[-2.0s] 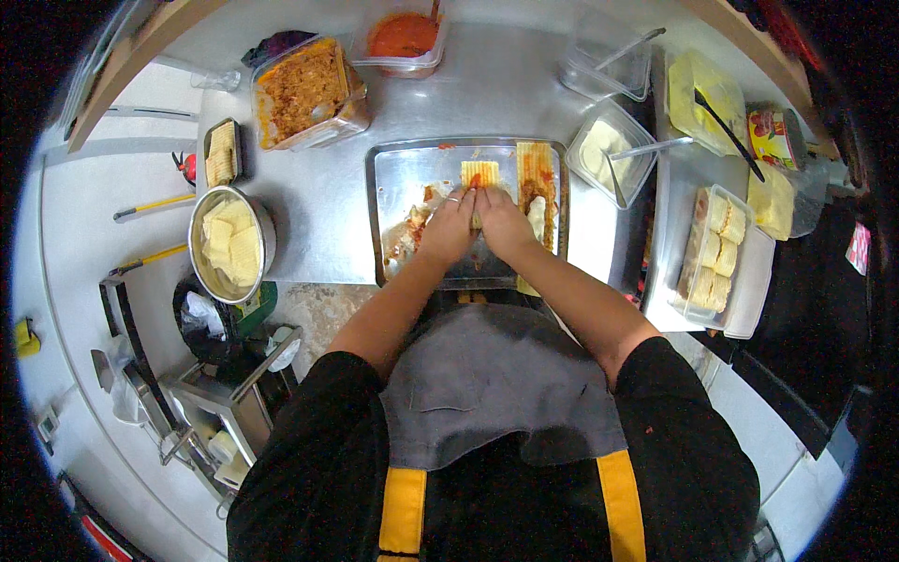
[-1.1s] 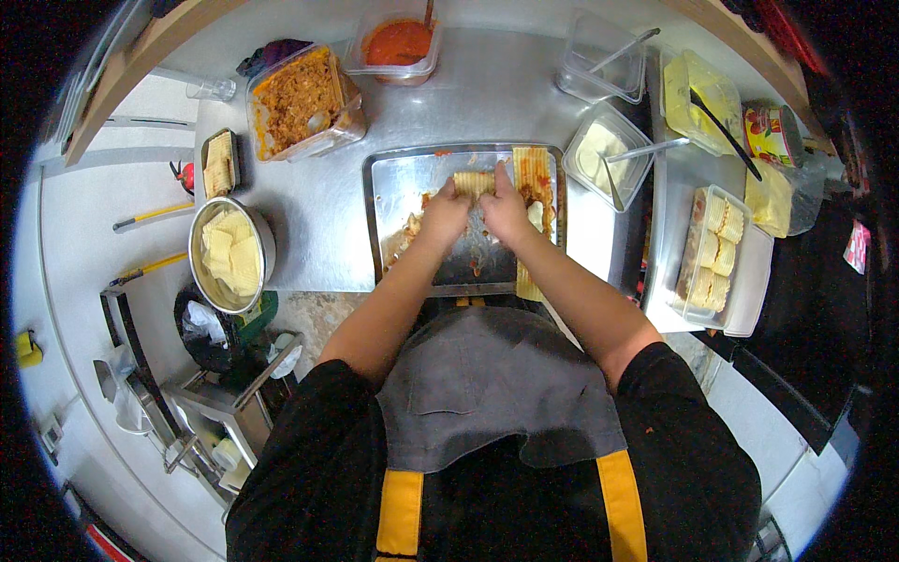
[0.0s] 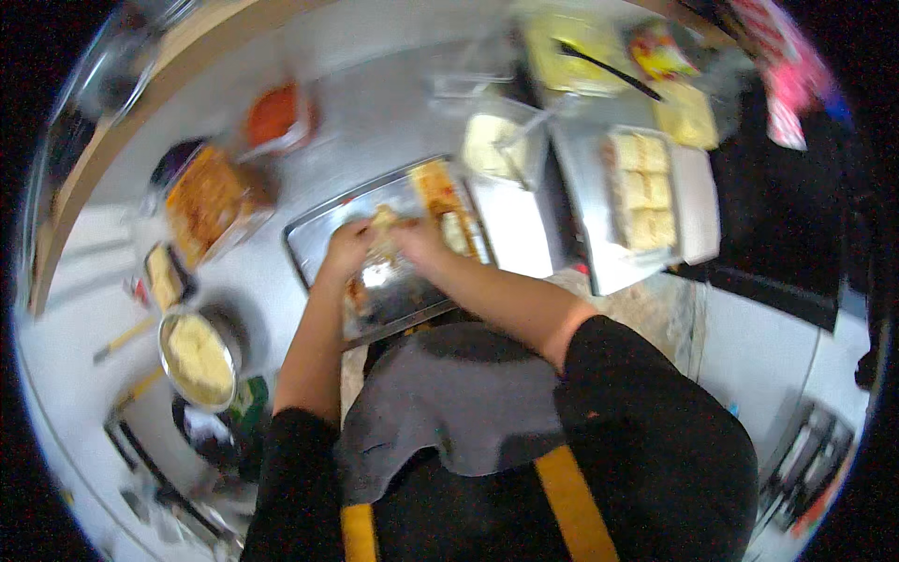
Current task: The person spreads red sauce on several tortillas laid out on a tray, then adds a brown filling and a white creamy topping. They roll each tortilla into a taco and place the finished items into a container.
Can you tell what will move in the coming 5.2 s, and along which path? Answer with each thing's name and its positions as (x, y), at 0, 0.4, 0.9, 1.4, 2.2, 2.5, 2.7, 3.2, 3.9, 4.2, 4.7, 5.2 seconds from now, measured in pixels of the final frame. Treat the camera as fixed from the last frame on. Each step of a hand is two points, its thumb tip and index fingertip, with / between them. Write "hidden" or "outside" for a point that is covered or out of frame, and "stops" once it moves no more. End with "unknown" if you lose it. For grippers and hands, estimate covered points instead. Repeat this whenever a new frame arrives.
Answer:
filled ridged pasta sheet roll: (384, 236) (409, 250) (619, 167) (617, 146) (617, 150) (627, 152) (635, 154) stops
filled ridged pasta sheet roll: (449, 222) (449, 222) (449, 222) (449, 222) (449, 222) (449, 222) (450, 233) (446, 217) (444, 216) (452, 241) (450, 234) (448, 229)
left hand: (376, 230)/(376, 226) (377, 253)/(381, 244) (367, 275)/(367, 268) (379, 304)/(376, 295) (390, 304)/(386, 300) (450, 310)/(449, 294) (467, 300)/(465, 290) (447, 238)/(440, 240) (454, 262)/(445, 235) (451, 277)/(445, 257) (432, 237)/(423, 228) (440, 260)/(426, 222)
right hand: (385, 234)/(387, 226) (413, 237)/(394, 236) (636, 158)/(622, 152) (625, 152)/(641, 145) (592, 131)/(609, 107) (602, 155)/(612, 127) (511, 263)/(500, 240) (467, 239)/(466, 230) (464, 250)/(455, 238) (467, 272)/(457, 256) (464, 241)/(459, 221) (461, 259)/(456, 217)

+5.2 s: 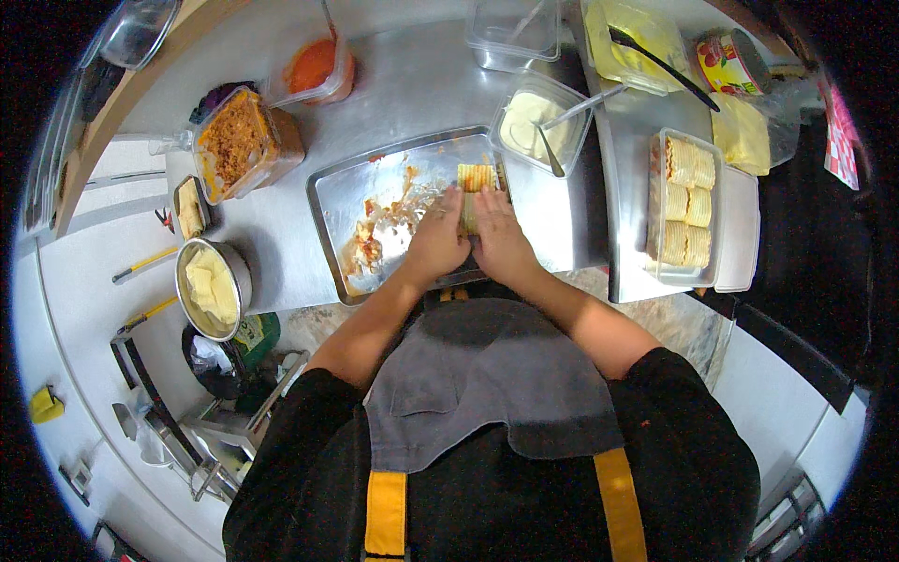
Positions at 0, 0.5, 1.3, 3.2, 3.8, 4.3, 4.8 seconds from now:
filled ridged pasta sheet roll: (473, 201) (470, 206) (474, 213) (483, 207) (464, 222) (664, 197) (686, 158)
left hand: (462, 231)/(454, 191) (459, 239)/(461, 204) (452, 252)/(468, 212) (468, 205)/(471, 177) (450, 220)/(450, 209) (385, 248)/(385, 241) (385, 271)/(382, 261)
right hand: (482, 234)/(484, 191) (476, 237)/(470, 203) (477, 250)/(478, 205) (485, 243)/(493, 230) (460, 213)/(457, 203) (685, 197)/(678, 180) (686, 172)/(684, 170)

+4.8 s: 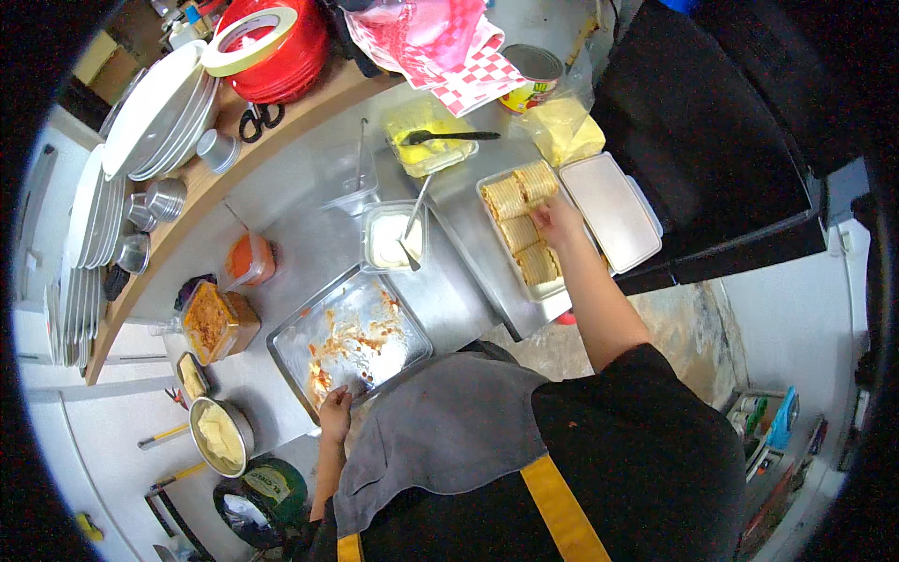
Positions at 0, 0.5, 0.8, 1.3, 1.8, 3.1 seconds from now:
left hand: (348, 396)/(345, 390) (355, 421)/(351, 417) (363, 456)/(358, 451) (409, 531)/(408, 531) outside outside
right hand: (544, 198)/(541, 197) (517, 192)/(527, 162) (527, 195)/(535, 170) (516, 173)/(528, 145) (285, 424)/(279, 409) outside

